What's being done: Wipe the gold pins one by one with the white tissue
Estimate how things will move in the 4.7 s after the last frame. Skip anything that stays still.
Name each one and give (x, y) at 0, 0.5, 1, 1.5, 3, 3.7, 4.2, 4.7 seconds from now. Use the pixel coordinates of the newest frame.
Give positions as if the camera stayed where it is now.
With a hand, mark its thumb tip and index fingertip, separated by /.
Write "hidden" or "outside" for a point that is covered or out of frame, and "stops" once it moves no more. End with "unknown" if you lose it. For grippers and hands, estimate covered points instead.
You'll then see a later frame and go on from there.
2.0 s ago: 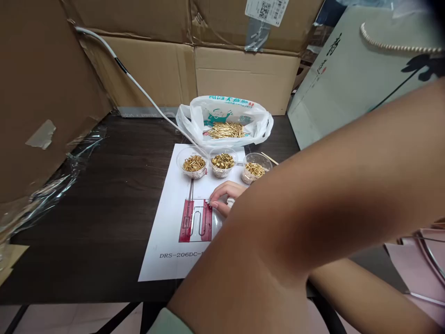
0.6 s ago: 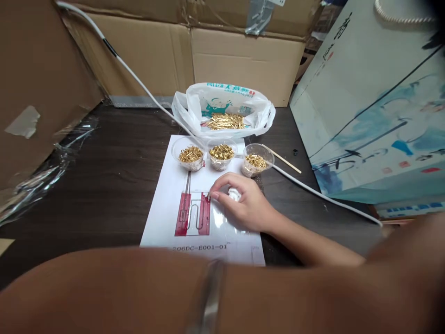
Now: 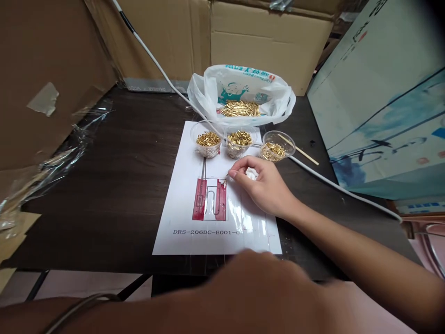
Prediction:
left hand: outside (222, 185)/(210, 191) (226, 188)/(218, 181) (225, 180)/(225, 173) (225, 183)/(220, 178) (224, 181)/(216, 176) (223, 179)/(221, 177) (224, 177)/(222, 179)

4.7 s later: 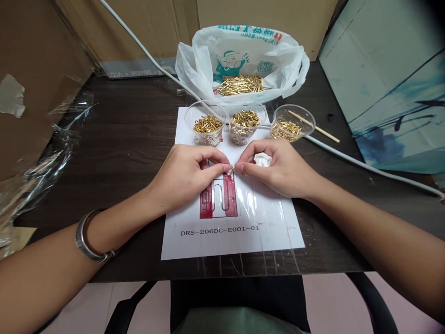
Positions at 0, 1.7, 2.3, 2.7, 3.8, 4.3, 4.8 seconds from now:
crumpled white tissue: (262, 160) (262, 159) (265, 159) (263, 159) (263, 159) (248, 167) (243, 170)
right hand: (238, 167)/(241, 170) (239, 167)/(241, 171) (240, 165)/(242, 170) (240, 166)/(241, 171) (242, 168)/(243, 171) (244, 170)/(247, 174) (236, 176)/(247, 176)

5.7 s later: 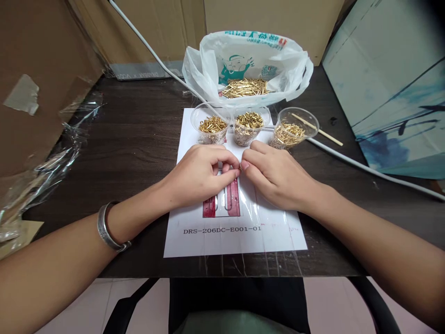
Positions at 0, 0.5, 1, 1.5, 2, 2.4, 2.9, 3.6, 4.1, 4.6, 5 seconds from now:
crumpled white tissue: hidden hidden hidden (246, 164) (247, 166) (251, 169) stops
right hand: (243, 163)/(250, 173) (243, 165)/(248, 174) (243, 166)/(247, 175) (243, 167)/(249, 174) (244, 168)/(248, 177) stops

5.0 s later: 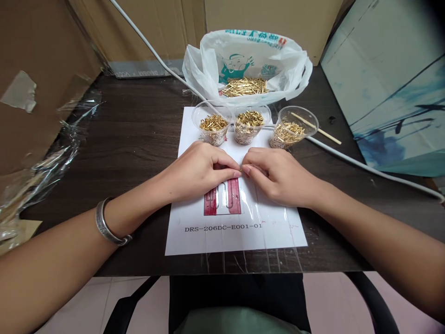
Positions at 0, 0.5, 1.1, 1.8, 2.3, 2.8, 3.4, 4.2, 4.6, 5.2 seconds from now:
crumpled white tissue: (255, 166) (254, 166) hidden hidden hidden hidden (262, 167) (272, 163) (276, 164) (287, 163)
small gold pin: hidden hidden hidden hidden hidden (239, 170) (239, 168) (243, 160) (249, 158) (246, 156)
left hand: (240, 174)/(244, 176) (239, 174)/(242, 175) (239, 174)/(240, 177) (239, 175)/(242, 177) (239, 174)/(240, 176) (235, 176)/(238, 176) (233, 169)/(236, 173) (236, 161)/(238, 169) (240, 161)/(239, 167) (242, 163)/(242, 161)
right hand: (245, 170)/(249, 178) (246, 169)/(250, 178) (245, 168)/(252, 178) (245, 170)/(249, 179) (245, 170)/(251, 180) (243, 170)/(248, 180) (244, 172)/(240, 171) (254, 164)/(246, 163) (251, 162)/(244, 159) (257, 160)/(254, 161)

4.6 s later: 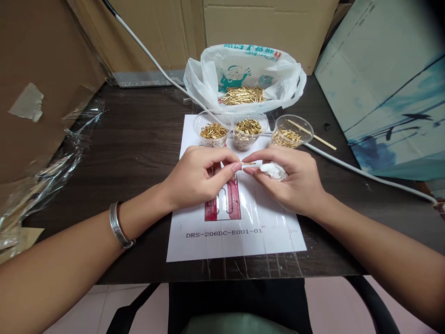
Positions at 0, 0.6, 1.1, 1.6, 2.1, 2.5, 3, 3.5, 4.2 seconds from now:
crumpled white tissue: (273, 171) (283, 170) (284, 170) (282, 169) (279, 173) (298, 160) (249, 131) (217, 113) (221, 103)
small gold pin: (248, 164) (245, 163) (247, 162) (247, 163) (246, 165) (256, 156) (238, 88) hidden hidden
left hand: (239, 168)/(238, 173) (241, 170)/(241, 168) (241, 167)/(243, 166) (241, 167)/(243, 166) (239, 167)/(238, 175) (244, 177)/(240, 184) (243, 181)/(241, 188) (243, 182)/(241, 190) (241, 176)/(239, 183)
right hand: (250, 168)/(243, 165) (256, 167)/(252, 168) (256, 165)/(253, 168) (257, 165)/(252, 167) (254, 169)/(250, 172) (268, 161)/(263, 163) (234, 90)/(242, 93) (216, 128)/(209, 127) (207, 122)/(207, 123)

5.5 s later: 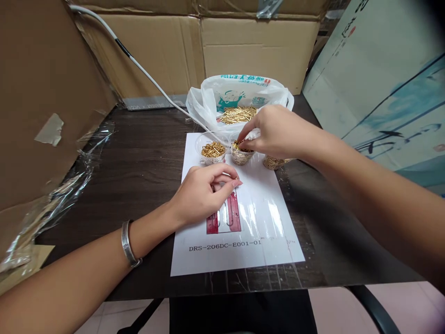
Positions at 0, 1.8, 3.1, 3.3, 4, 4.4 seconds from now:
crumpled white tissue: hidden (288, 233) (266, 181) (265, 182) (260, 189) (258, 189)
small gold pin: (238, 147) (240, 214) (239, 183) (239, 184) (237, 189) (236, 189)
left hand: (238, 182)/(238, 182) (235, 189)/(238, 193) (237, 188)/(239, 189) (236, 188)/(239, 190) (235, 193)/(240, 192) (237, 192)/(240, 192)
right hand: (244, 145)/(242, 142) (265, 228)/(256, 224) (243, 183)/(245, 184) (243, 185)/(245, 185) (241, 193)/(238, 191) (241, 194)/(239, 192)

